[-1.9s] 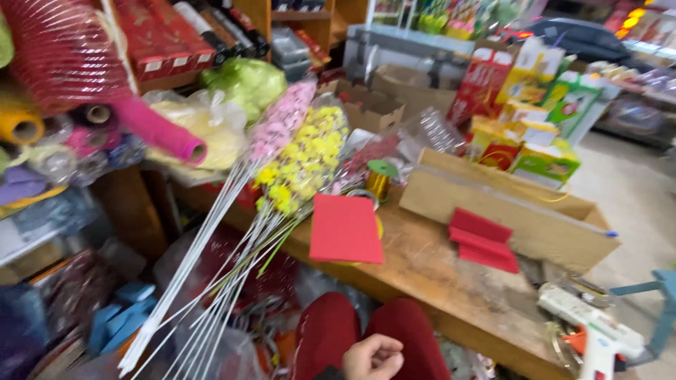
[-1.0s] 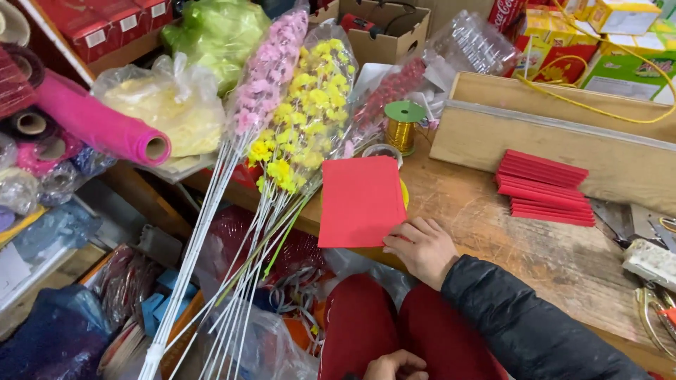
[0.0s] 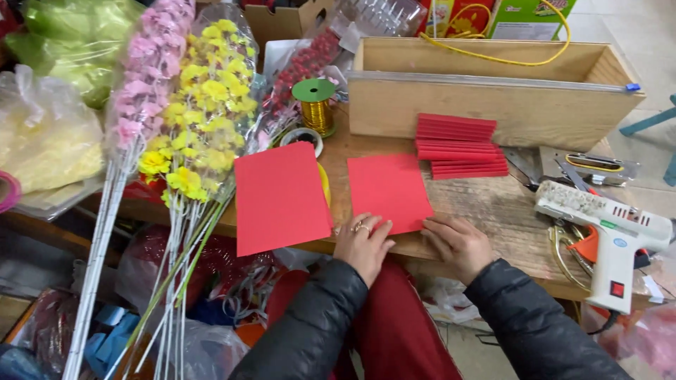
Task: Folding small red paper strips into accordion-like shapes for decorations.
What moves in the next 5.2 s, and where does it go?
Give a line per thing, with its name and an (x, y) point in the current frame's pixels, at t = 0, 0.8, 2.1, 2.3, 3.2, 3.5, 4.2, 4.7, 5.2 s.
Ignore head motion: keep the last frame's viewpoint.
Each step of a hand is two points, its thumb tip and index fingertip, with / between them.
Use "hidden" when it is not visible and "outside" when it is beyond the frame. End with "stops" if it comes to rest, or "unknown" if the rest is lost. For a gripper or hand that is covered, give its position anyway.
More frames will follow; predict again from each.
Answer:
left hand: (394, 241)/(390, 225) (389, 236)/(388, 230) (412, 271)/(401, 227) (413, 275)/(402, 227) (416, 281)/(403, 229) (417, 283)/(403, 229) (410, 276)/(394, 228) stops
right hand: (421, 234)/(419, 226) (413, 229)/(413, 228) (412, 259)/(412, 226) (412, 262)/(412, 228) (454, 259)/(460, 233) (419, 244)/(415, 224) (413, 244)/(409, 230) (402, 248)/(397, 227) (434, 246)/(430, 226)

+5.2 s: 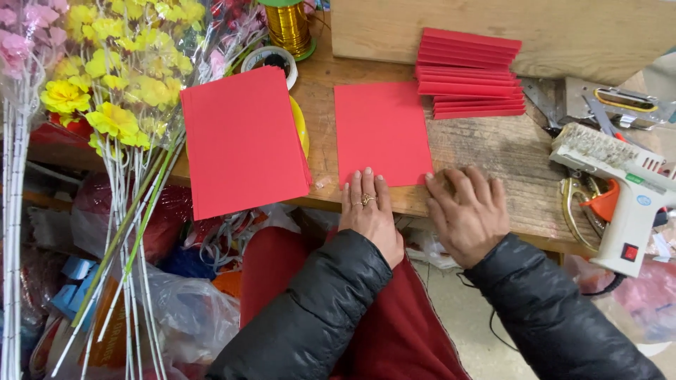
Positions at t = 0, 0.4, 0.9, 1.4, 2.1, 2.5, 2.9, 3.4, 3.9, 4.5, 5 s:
red paper sheet: (382, 134) (385, 135) (385, 135) (398, 169) (388, 149) (386, 148) (390, 140) (385, 149) stops
left hand: (396, 236)/(388, 177) (412, 255)/(392, 178) (394, 234)/(343, 184) (419, 268)/(407, 238) (382, 231)/(361, 218) (387, 191)/(391, 185) (382, 186)/(385, 172) (379, 193)/(380, 185) (383, 196)/(381, 187) (424, 245)/(396, 193) (421, 248)/(396, 193)
right hand: (429, 202)/(426, 178) (431, 202)/(429, 176) (436, 202)/(435, 175) (431, 233)/(421, 239) (434, 201)/(433, 177) (426, 190)/(419, 176) (412, 178)/(411, 171) (414, 187)/(418, 180) (419, 190)/(419, 184) (431, 199)/(428, 190) (435, 198)/(429, 188)

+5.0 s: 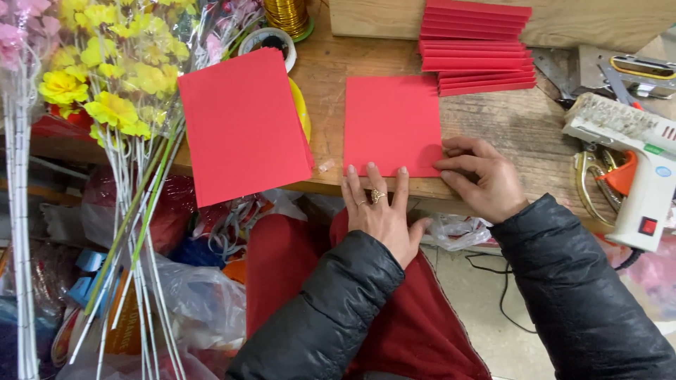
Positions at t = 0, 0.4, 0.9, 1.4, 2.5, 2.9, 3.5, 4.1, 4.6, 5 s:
red paper sheet: (393, 126) (391, 125) (393, 128) (392, 128) (462, 58) (379, 147) (393, 117) stops
left hand: (429, 224)/(402, 169) (423, 226)/(401, 169) (422, 224)/(402, 170) (424, 227)/(386, 169) (391, 219)/(376, 191) (388, 206)/(377, 186) (384, 153)/(383, 149) (386, 164)/(382, 158) (386, 171)/(382, 160) (393, 195)/(392, 159)
right hand: (442, 173)/(436, 163) (418, 191)/(408, 170) (440, 198)/(433, 173) (447, 199)/(437, 172) (445, 180)/(444, 170) (439, 174)/(428, 167) (430, 147)/(428, 135) (431, 156)/(431, 148) (422, 172)/(411, 158) (409, 187)/(402, 160)

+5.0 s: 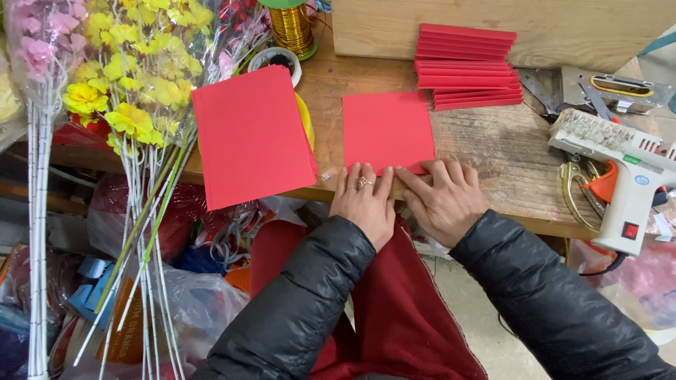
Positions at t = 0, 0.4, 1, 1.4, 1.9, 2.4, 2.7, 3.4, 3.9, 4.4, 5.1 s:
red paper sheet: (389, 133) (388, 133) (389, 133) (389, 135) (433, 150) (402, 144) (401, 140) stops
left hand: (391, 203)/(390, 169) (392, 210)/(389, 171) (411, 226)/(404, 171) (375, 210)/(349, 170) (406, 227)/(403, 204) (383, 184)/(387, 173) (382, 177)/(380, 176) (388, 173)/(388, 166) (389, 175)/(388, 169) (391, 194)/(390, 164) (440, 201)/(428, 172)
right hand: (406, 195)/(399, 170) (401, 194)/(397, 169) (435, 191)/(431, 167) (436, 194)/(434, 166) (425, 202)/(427, 195) (427, 180)/(416, 166) (426, 180)/(422, 170) (431, 168)/(434, 165) (429, 170)/(432, 168) (401, 198)/(401, 168) (439, 200)/(433, 174)

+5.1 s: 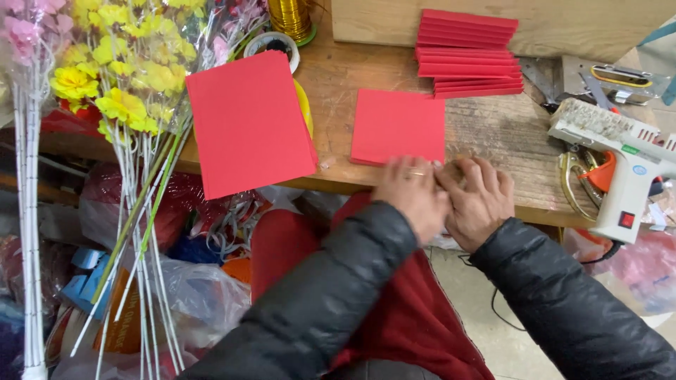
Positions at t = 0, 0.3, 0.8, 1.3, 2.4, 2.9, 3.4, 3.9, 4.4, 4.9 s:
red paper sheet: (398, 129) (398, 130) (413, 142) (411, 119) (397, 137) stops
left hand: (437, 192)/(426, 163) (381, 190)/(366, 159) (381, 200)/(368, 176) (408, 193)/(388, 148) (389, 171)/(386, 161) (388, 173)/(385, 165) (425, 210)/(391, 166) (421, 212)/(389, 166) (418, 216)/(391, 165) (414, 220)/(391, 166)
right hand: (437, 191)/(431, 165) (438, 192)/(432, 163) (443, 207)/(439, 202) (454, 170)/(450, 159) (430, 160)/(431, 153) (425, 166)/(429, 161) (436, 181)/(430, 164) (452, 188)/(467, 158) (422, 194)/(422, 164) (419, 202)/(421, 165)

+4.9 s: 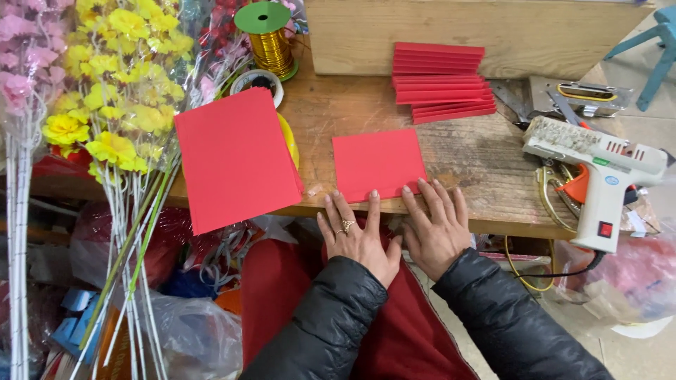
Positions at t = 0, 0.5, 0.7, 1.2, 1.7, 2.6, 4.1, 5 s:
left hand: (400, 244)/(373, 192) (399, 244)/(373, 193) (398, 244)/(374, 193) (396, 245)/(375, 193) (390, 246)/(374, 194) (381, 244)/(341, 196) (376, 187)/(376, 176) (371, 190)/(371, 183)
right hand: (403, 225)/(402, 189) (410, 225)/(405, 189) (409, 226)/(404, 190) (402, 229)/(398, 184) (424, 234)/(407, 187) (438, 234)/(426, 185) (408, 181)/(409, 171) (406, 187)/(409, 181)

